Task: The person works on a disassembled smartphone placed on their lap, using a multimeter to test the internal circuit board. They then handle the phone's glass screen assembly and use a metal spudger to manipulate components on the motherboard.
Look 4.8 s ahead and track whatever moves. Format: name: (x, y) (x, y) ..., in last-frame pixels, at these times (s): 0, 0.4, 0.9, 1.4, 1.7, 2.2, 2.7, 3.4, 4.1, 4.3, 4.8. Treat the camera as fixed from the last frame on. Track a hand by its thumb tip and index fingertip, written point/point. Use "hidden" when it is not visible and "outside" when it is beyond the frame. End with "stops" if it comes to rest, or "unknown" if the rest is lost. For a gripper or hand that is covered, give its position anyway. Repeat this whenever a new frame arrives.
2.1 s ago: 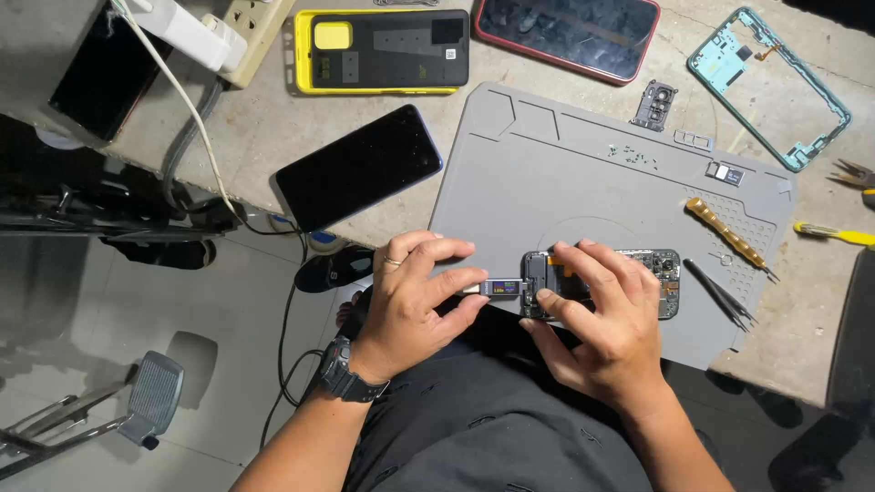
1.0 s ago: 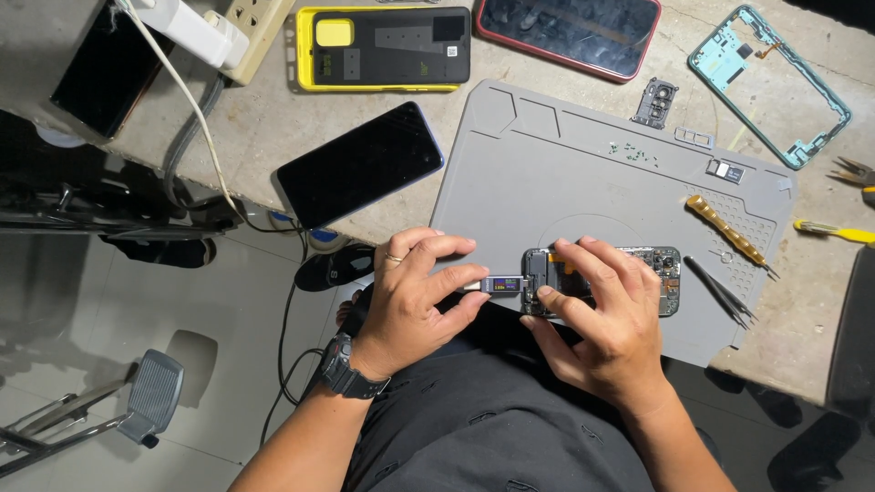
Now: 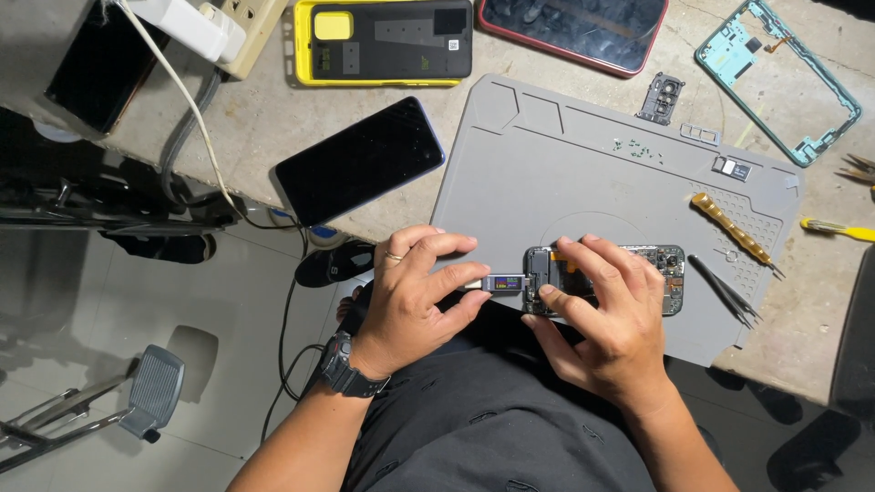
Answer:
right hand: (532, 309)/(542, 296) (533, 310)/(543, 296) (533, 311)/(542, 297) (532, 309)/(543, 296) (533, 312)/(543, 296) (533, 309)/(543, 295) (533, 310)/(544, 296) (527, 321)/(547, 292) (717, 315)/(717, 309) stops

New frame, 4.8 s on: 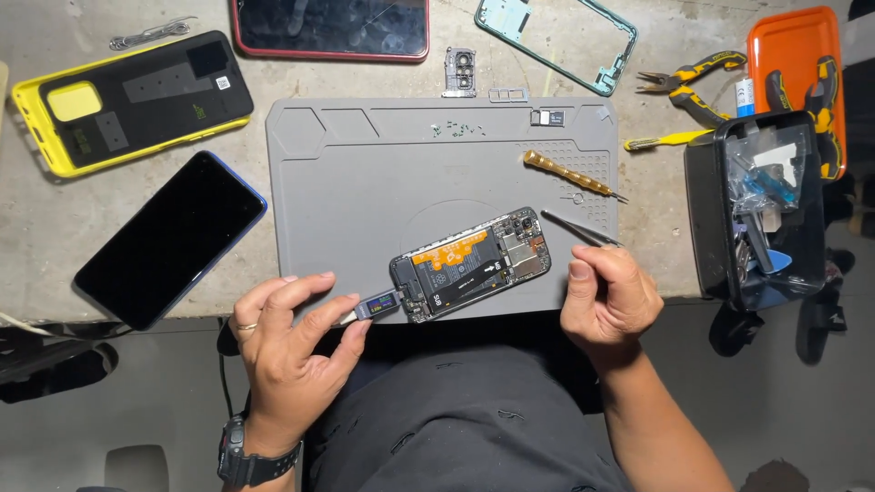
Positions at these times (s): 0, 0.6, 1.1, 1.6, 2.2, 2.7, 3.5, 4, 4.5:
right hand: (582, 261)/(580, 253) (580, 261)/(578, 253) (544, 320)/(533, 271) (549, 312)/(525, 274) (542, 321)/(519, 270) (541, 316)/(516, 271) (529, 271)/(544, 280) (526, 270)/(554, 280) (526, 274)/(554, 281)

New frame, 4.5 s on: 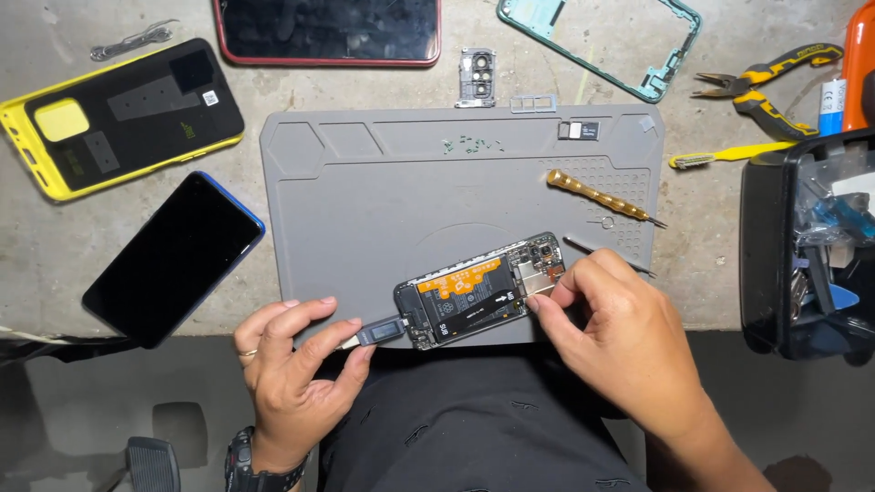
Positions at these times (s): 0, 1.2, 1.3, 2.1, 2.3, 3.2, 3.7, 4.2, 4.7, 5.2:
left hand: (366, 336)/(357, 326) (368, 334)/(358, 327) (367, 334)/(359, 328) (366, 333)/(356, 329) (365, 333)/(355, 328) (365, 332)/(355, 328) (366, 332)/(356, 328) (367, 332)/(357, 328) (373, 344)/(348, 318) (459, 344)/(449, 275)
right hand: (541, 300)/(571, 313) (543, 297)/(570, 317) (543, 301)/(571, 321) (545, 300)/(571, 320) (545, 300)/(571, 321) (546, 300)/(565, 320) (546, 302)/(568, 320) (549, 303)/(567, 319) (558, 307)/(565, 286) (549, 312)/(562, 283)

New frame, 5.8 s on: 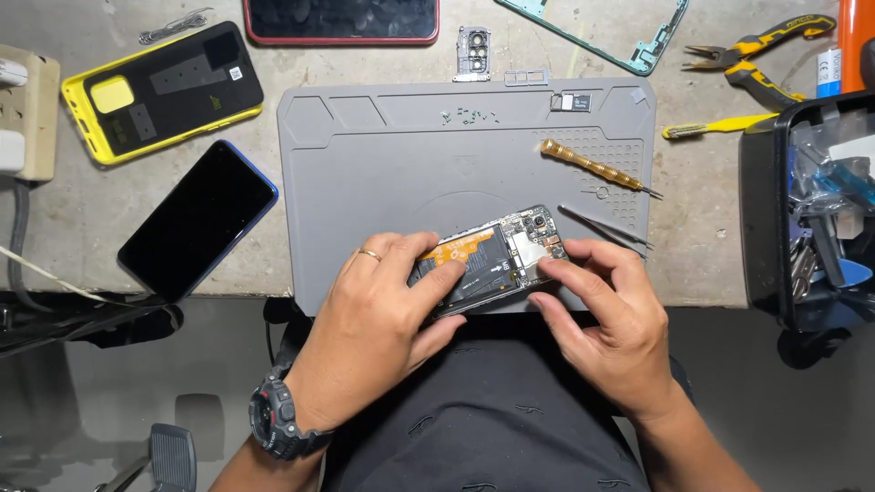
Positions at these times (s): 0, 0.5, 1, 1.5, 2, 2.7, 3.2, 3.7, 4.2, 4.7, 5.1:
left hand: (456, 316)/(455, 263) (463, 317)/(457, 270) (464, 316)/(458, 268) (462, 317)/(457, 266) (456, 312)/(455, 265) (458, 312)/(455, 264) (457, 316)/(456, 264) (426, 322)/(414, 258) (391, 339)/(370, 267) (381, 323)/(350, 299) (384, 315)/(354, 298)
right hand: (538, 293)/(548, 263) (543, 282)/(545, 267) (543, 282)/(544, 266) (542, 284)/(543, 265) (536, 287)/(538, 267) (533, 285)/(534, 267) (526, 282)/(528, 254) (518, 284)/(518, 245) (520, 282)/(518, 246) (523, 286)/(528, 241) (521, 282)/(526, 239)

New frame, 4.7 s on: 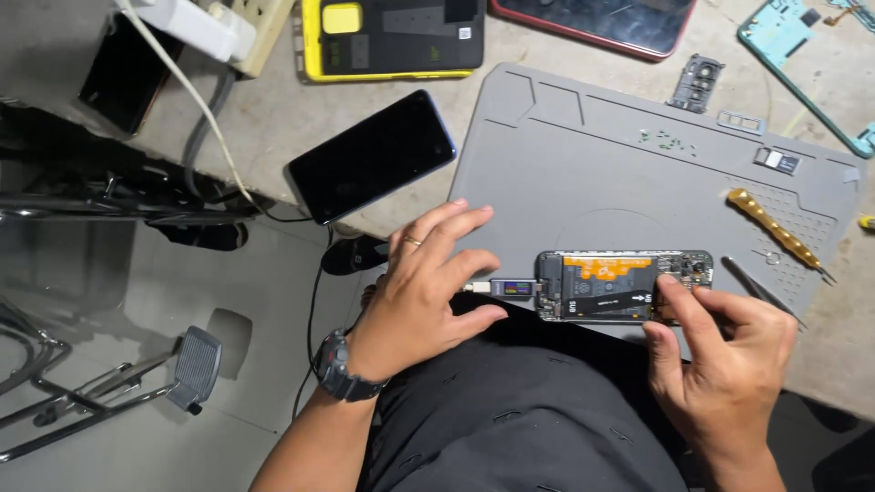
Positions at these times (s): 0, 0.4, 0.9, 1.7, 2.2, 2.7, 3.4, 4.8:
right hand: (653, 322)/(672, 281) (657, 318)/(671, 277) (674, 327)/(674, 273) stops

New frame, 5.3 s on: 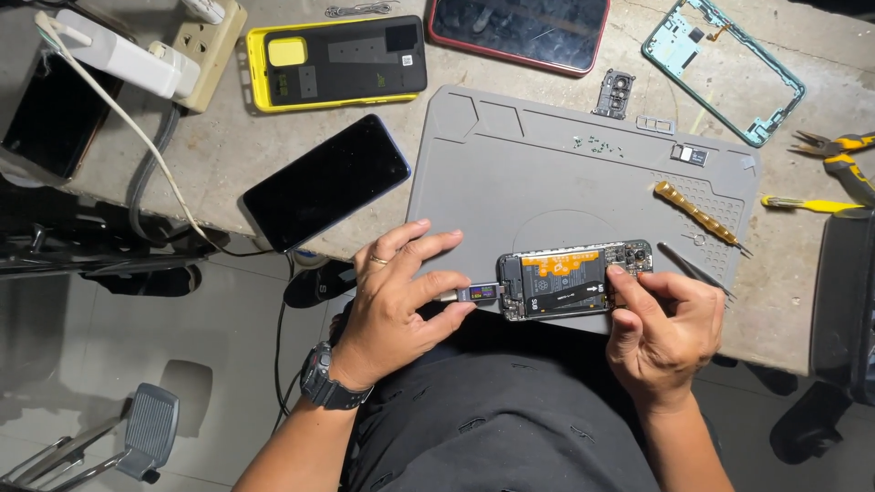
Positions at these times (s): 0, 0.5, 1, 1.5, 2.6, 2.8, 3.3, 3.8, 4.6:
dark metal tweezers: (693, 269) (693, 269) (693, 269) (691, 267) (746, 269) (732, 255) (705, 254) (680, 231) (702, 251)
right hand: (624, 313)/(618, 269) (624, 315)/(620, 267) (627, 313)/(620, 269) (700, 273)/(702, 263) (760, 268)/(768, 266) (728, 262)/(770, 240) (701, 260)/(765, 223) (696, 242)/(688, 228) (756, 131)/(755, 128)

